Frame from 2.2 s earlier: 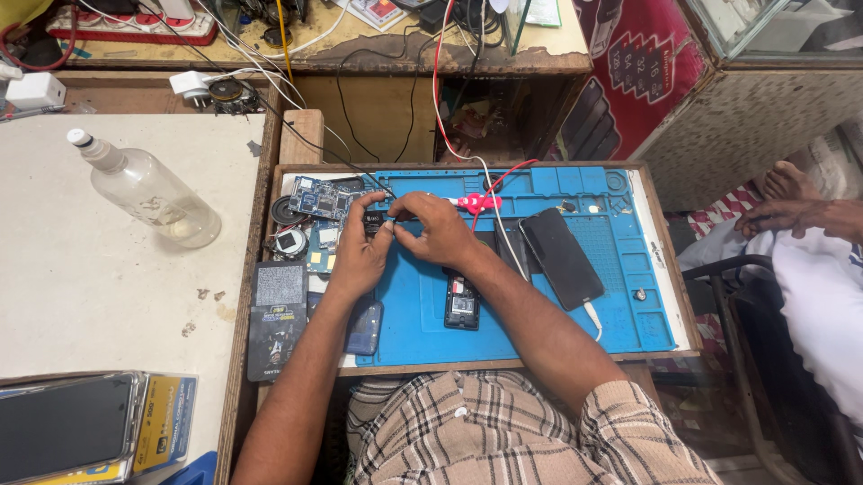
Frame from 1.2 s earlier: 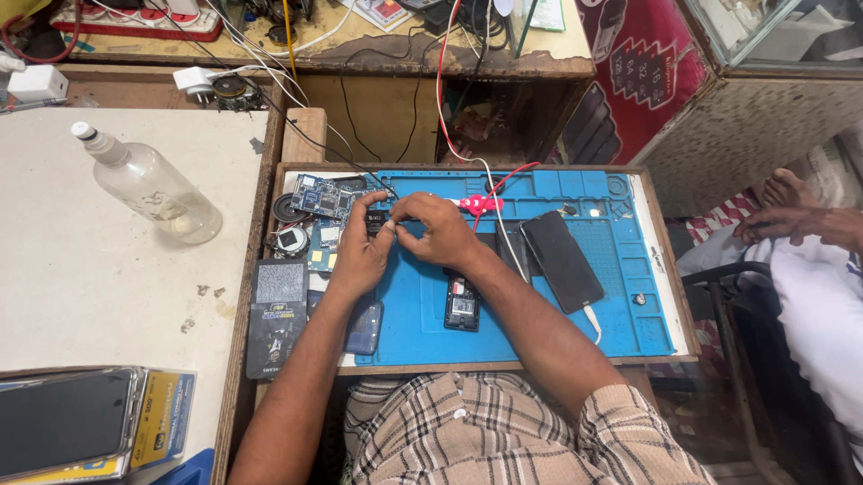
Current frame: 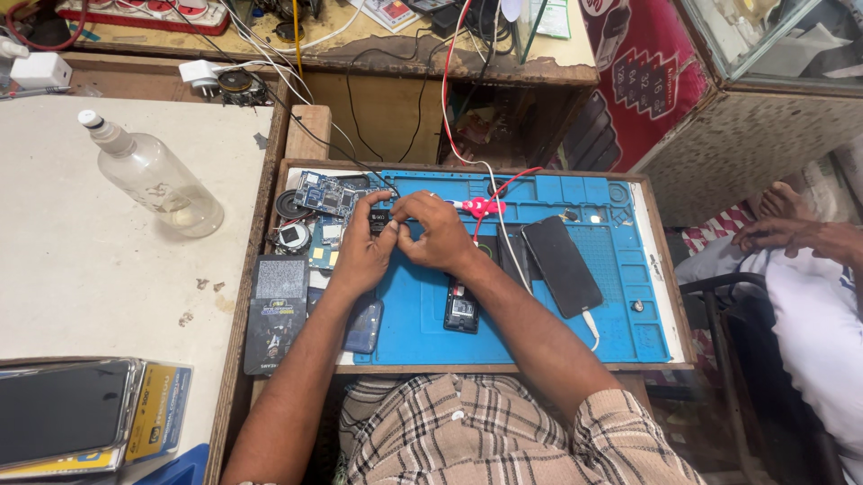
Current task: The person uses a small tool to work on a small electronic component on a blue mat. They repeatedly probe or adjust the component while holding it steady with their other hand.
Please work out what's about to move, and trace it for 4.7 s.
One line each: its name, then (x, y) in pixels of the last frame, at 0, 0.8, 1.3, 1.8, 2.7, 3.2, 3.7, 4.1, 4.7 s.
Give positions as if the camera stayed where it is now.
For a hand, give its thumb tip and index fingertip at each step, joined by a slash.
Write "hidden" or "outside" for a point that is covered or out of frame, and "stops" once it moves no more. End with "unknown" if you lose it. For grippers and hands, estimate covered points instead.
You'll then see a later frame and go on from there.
left hand: (394, 224)/(385, 194) (392, 222)/(387, 194) (388, 228)/(385, 197) (390, 227)/(388, 205) (377, 227)/(374, 211) (385, 224)/(382, 199) (387, 220)/(378, 195) (389, 222)/(380, 195) (381, 219)/(377, 200)

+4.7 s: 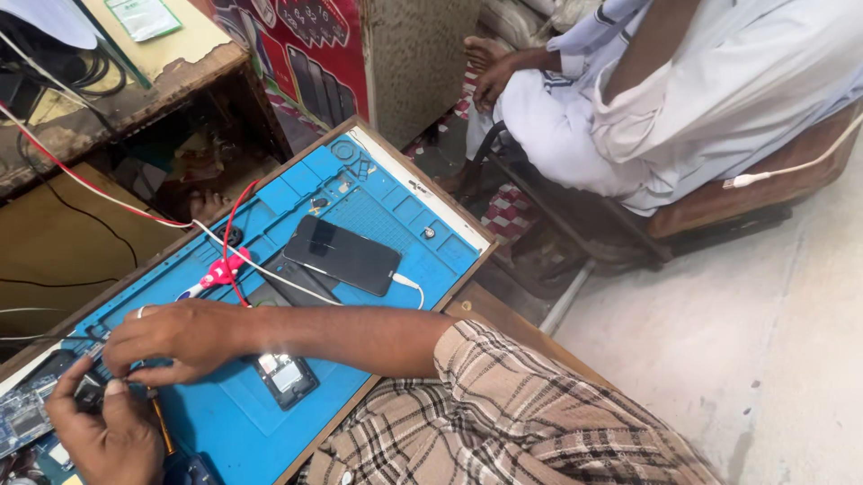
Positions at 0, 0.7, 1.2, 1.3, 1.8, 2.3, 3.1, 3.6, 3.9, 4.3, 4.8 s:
left hand: (118, 378)/(92, 366) (122, 383)/(97, 368) (123, 382)/(96, 367) (124, 383)/(96, 368) (115, 380)/(74, 363) (103, 380)/(63, 364) stops
right hand: (142, 385)/(122, 374) (143, 388)/(126, 377) (145, 385)/(127, 375) (146, 385)/(126, 375) (134, 382)/(113, 367) (120, 375)/(103, 369) stops

